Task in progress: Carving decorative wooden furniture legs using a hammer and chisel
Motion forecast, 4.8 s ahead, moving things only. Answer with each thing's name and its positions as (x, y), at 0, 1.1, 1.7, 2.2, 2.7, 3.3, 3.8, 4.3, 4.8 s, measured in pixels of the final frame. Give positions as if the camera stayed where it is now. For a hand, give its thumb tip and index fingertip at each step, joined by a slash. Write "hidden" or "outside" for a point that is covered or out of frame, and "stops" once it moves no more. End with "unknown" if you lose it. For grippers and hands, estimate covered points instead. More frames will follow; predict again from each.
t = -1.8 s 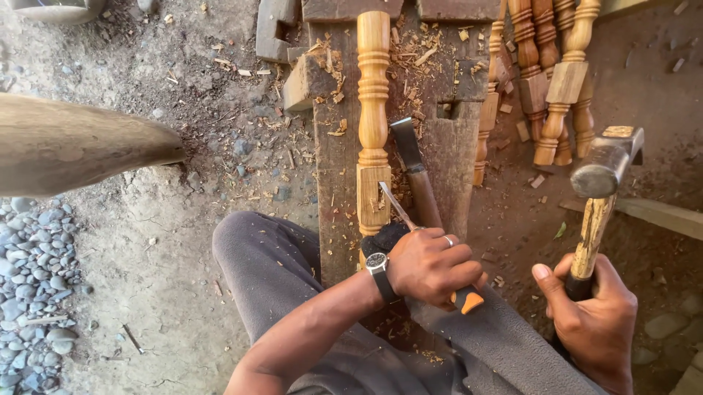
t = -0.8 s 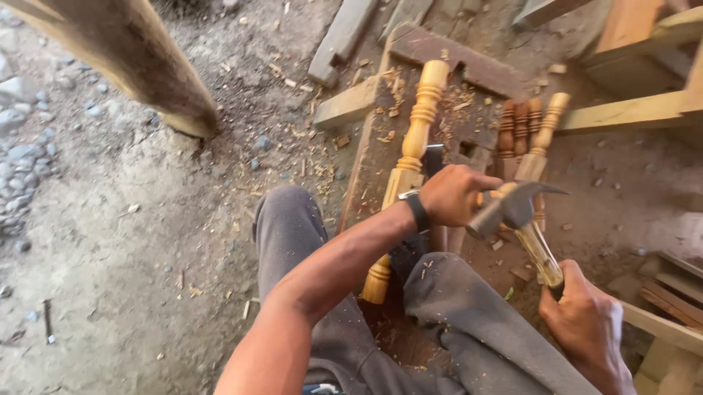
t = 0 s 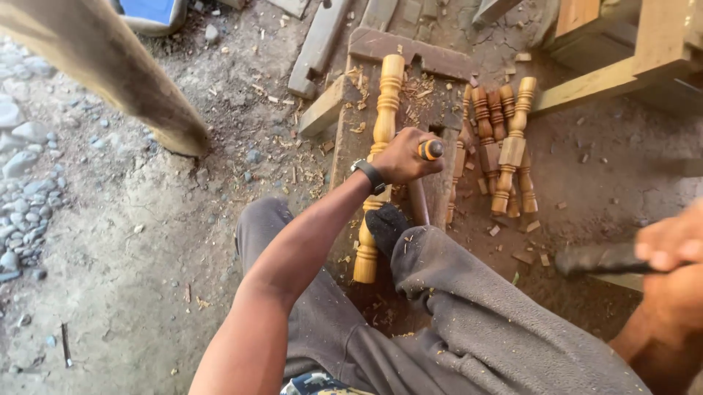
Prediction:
claw hammer with wooden handle: (648, 257) (567, 192) (560, 186) (551, 188) (477, 164) (503, 158) (538, 163) (510, 122) (521, 160)
narrow chisel with orange and black handle: (417, 153) (442, 96) (415, 114) (431, 145) (409, 147) (408, 155) (405, 164) (415, 132) (409, 165)
left hand: (445, 164)/(432, 163) (460, 108)/(459, 79) (441, 119)/(433, 122) (456, 153)/(442, 156) (435, 163)/(428, 160) (430, 167)/(420, 164) (427, 152)/(419, 161) (439, 139)/(433, 136) (425, 140)/(418, 156)
right hand: (639, 219)/(635, 233) (518, 230)/(532, 234) (512, 228)/(526, 231) (509, 230)/(522, 234) (500, 209)/(514, 199) (493, 211)/(508, 206) (507, 215)/(519, 218) (532, 177)/(532, 182) (501, 210)/(513, 217)

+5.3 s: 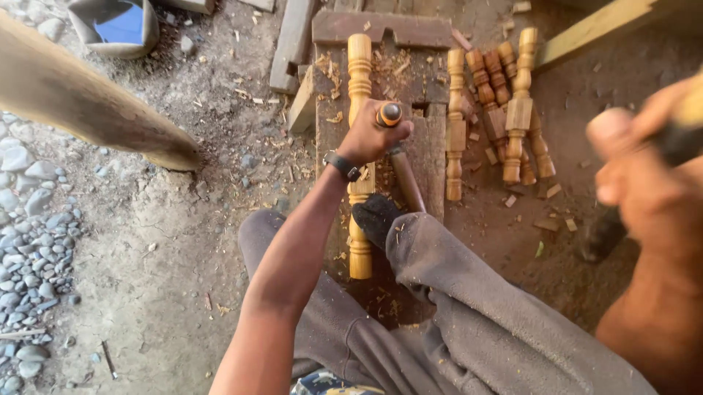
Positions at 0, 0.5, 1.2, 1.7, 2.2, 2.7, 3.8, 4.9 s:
claw hammer with wooden handle: (676, 137) (467, 146) (513, 135) (514, 149) (491, 162) (498, 160) (634, 186) (490, 178)
narrow chisel with orange and black handle: (383, 121) (388, 198) (372, 111) (366, 189) (340, 106) (351, 109) (393, 138) (389, 189)
left hand: (411, 126)/(401, 129) (413, 177)/(406, 179) (394, 63)/(385, 77) (372, 190)/(360, 190) (372, 99)/(360, 79) (369, 86)/(364, 95) (418, 139)/(414, 129) (413, 186)/(402, 194)
right hand: (611, 133)/(638, 128) (466, 196)/(480, 192) (483, 193)/(499, 199) (481, 205)/(495, 211) (478, 213)/(492, 215) (486, 210)/(499, 213) (556, 172)/(554, 181) (481, 224)/(490, 226)

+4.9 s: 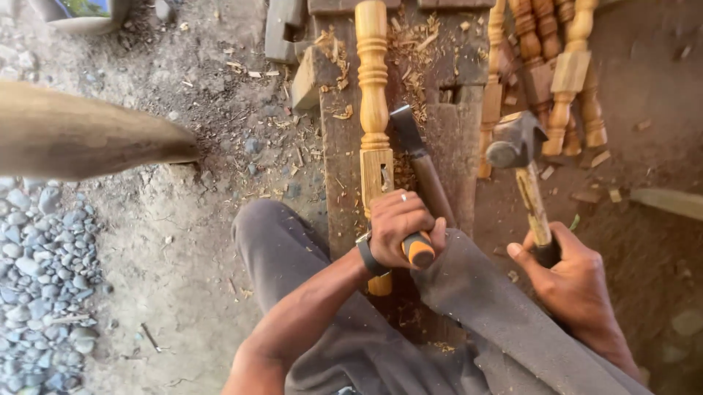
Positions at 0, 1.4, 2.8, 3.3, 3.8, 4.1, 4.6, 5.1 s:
claw hammer with wooden handle: (531, 197) (552, 223) (650, 329) (671, 319) (550, 229) (673, 303) (545, 224) (607, 234)
narrow chisel with orange and black handle: (408, 228) (410, 242) (435, 233) (430, 222) (427, 215) (434, 208) (410, 260) (419, 241)
left hand: (437, 224)/(424, 236) (453, 260)/(429, 265) (470, 249)/(457, 240) (461, 226)/(452, 222) (457, 220)/(449, 213) (462, 222)/(458, 209) (441, 251)/(427, 260) (442, 277)/(438, 266)
right hand: (515, 254)/(527, 258) (528, 278)/(541, 283) (599, 289)/(629, 298) (614, 274)/(634, 279) (624, 253)/(635, 251) (596, 270)/(616, 288) (541, 261)/(556, 263) (564, 260)/(580, 269)

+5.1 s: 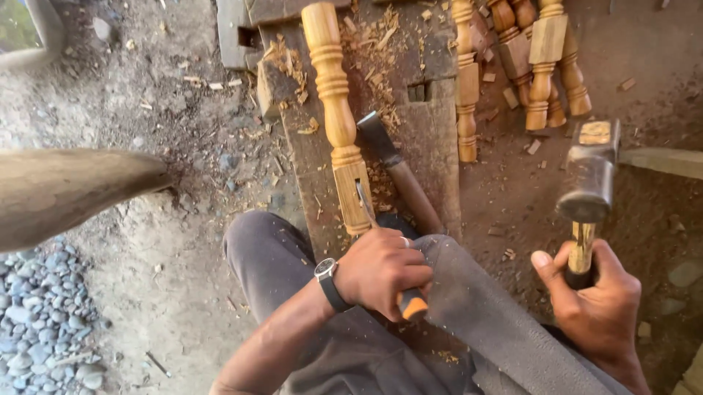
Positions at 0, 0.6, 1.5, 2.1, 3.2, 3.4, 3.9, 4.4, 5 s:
claw hammer with wooden handle: (583, 233) (577, 238) (588, 289) (685, 289) (478, 208) (503, 205) (558, 198) (562, 207) (555, 206)
narrow chisel with orange and black handle: (391, 260) (402, 253) (426, 248) (418, 226) (374, 196) (389, 221) (376, 221) (338, 195) (377, 212)
left hand: (418, 296)/(412, 287) (452, 266)/(427, 273) (461, 261)/(450, 249) (451, 240)/(446, 228) (411, 209)/(408, 196) (419, 229)/(415, 220) (405, 236)/(403, 175) (367, 168)/(355, 177) (417, 205)/(405, 204)
right hand: (541, 261)/(557, 271) (543, 266)/(559, 273) (606, 277)/(613, 290) (618, 275)/(631, 286) (521, 233)/(527, 231) (501, 237)/(516, 243) (507, 239)/(521, 249) stops

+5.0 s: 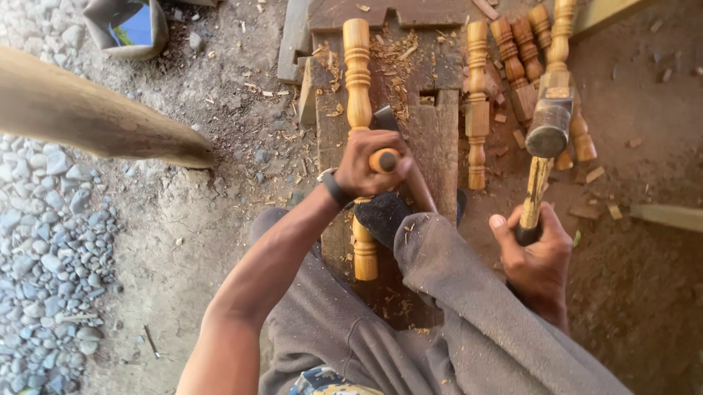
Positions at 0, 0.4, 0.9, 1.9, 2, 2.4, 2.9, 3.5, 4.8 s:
claw hammer with wooden handle: (538, 179) (689, 215) outside (559, 126) (699, 116) (465, 147) (496, 149) (451, 147) (527, 169)
narrow chisel with orange and black handle: (378, 162) (380, 151) (390, 144) (375, 100) (383, 118) (380, 133) (368, 53) (371, 130) (329, 192)
left hand: (411, 158)/(403, 161) (406, 162)/(394, 161) (417, 154)/(405, 151) (409, 107)/(399, 105) (411, 119)/(402, 116) (414, 138)/(411, 136) (389, 55)/(384, 58) (414, 129)/(412, 134) (378, 181)/(346, 138)
right hand: (495, 216)/(507, 225) (608, 183)/(649, 186) (645, 183)/(667, 198) (545, 189)/(561, 186) (627, 157)/(648, 158) (498, 191)/(510, 180) (492, 204)/(504, 206) (475, 199)/(491, 185) (499, 231)/(513, 230)

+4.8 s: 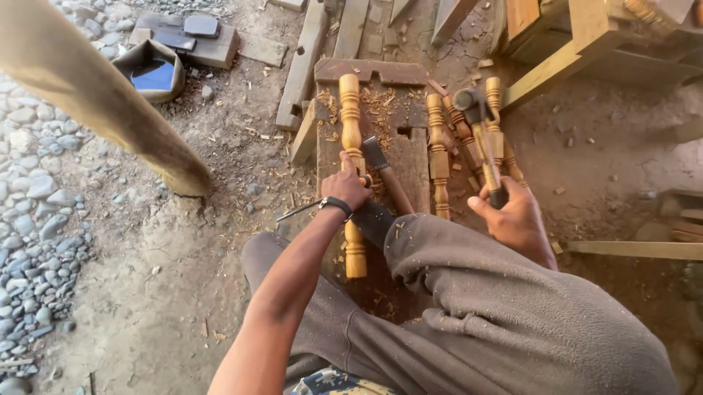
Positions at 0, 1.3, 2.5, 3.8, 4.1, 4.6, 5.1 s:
claw hammer with wooden handle: (484, 151) (479, 150) (610, 169) (480, 182) (477, 180) (469, 187) (502, 174)
narrow chisel with orange and black handle: (326, 199) (387, 39) (365, 119) (410, 115) (413, 112) (403, 116) (403, 116)
wide chisel with brown wooden handle: (388, 178) (388, 178) (388, 178) (388, 178) (388, 178) (389, 176) (306, 175)
left hand: (369, 188)/(341, 153) (382, 93)/(372, 94) (398, 147)/(392, 147) (397, 161)/(398, 145) (394, 167)/(404, 147) (390, 226)/(420, 226) (333, 181)/(346, 145)
right hand: (470, 202)/(481, 201) (467, 191)/(479, 192) (571, 139)/(574, 147) (464, 218)/(471, 220) (460, 217)/(465, 220) (455, 221)/(460, 225) (477, 215)/(486, 217)

